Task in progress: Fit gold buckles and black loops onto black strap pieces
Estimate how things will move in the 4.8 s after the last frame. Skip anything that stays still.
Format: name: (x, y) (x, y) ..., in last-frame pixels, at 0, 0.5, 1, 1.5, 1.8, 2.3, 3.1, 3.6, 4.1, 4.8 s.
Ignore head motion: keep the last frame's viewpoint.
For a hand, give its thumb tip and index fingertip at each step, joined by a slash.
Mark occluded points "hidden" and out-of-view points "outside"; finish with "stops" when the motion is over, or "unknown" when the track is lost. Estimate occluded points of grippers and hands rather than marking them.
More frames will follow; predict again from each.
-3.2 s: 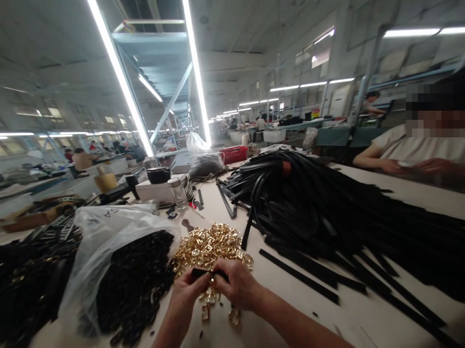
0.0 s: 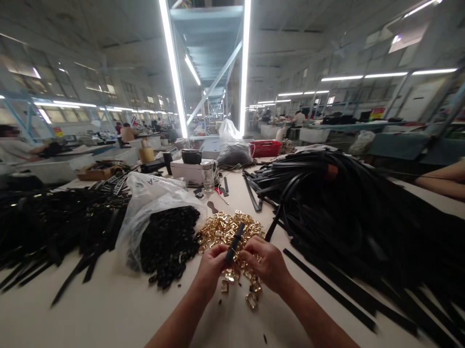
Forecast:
short black strap piece: (235, 244) (240, 230) (242, 221) (236, 225) (236, 226) (231, 231) (229, 234) stops
small black loop: hidden hidden hidden hidden hidden hidden (179, 265) (223, 243) (229, 250) hidden
left hand: (234, 253)/(230, 255) (240, 256)/(238, 256) (195, 229)/(194, 227) (189, 252)/(190, 253) (172, 263)/(177, 262) (175, 258)/(178, 255) (182, 268)/(186, 270) (221, 242)/(220, 247) (229, 250)/(226, 247) (234, 256)/(233, 252)
right hand: (242, 251)/(242, 255) (237, 252)/(231, 249) (244, 244)/(241, 247) (242, 247)/(244, 254) (241, 248)/(244, 256) (237, 253)/(239, 261) (236, 256)/(239, 264) stops

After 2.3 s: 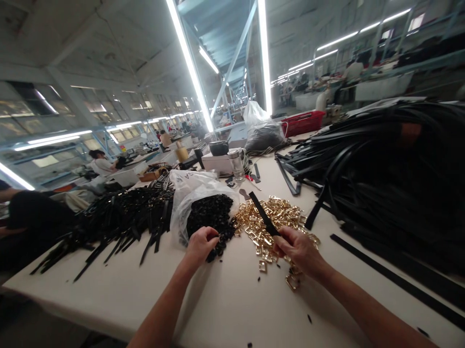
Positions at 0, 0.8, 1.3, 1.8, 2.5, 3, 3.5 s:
short black strap piece: (264, 216) (263, 218) (262, 218) (261, 220) (262, 221) (259, 222) (257, 223)
small black loop: hidden (220, 245) (257, 227) (264, 233) hidden hidden hidden
left hand: (215, 240)/(218, 237) (223, 248)/(226, 250) (255, 226)/(255, 231) (264, 233)/(261, 231) (270, 239)/(268, 236) unknown

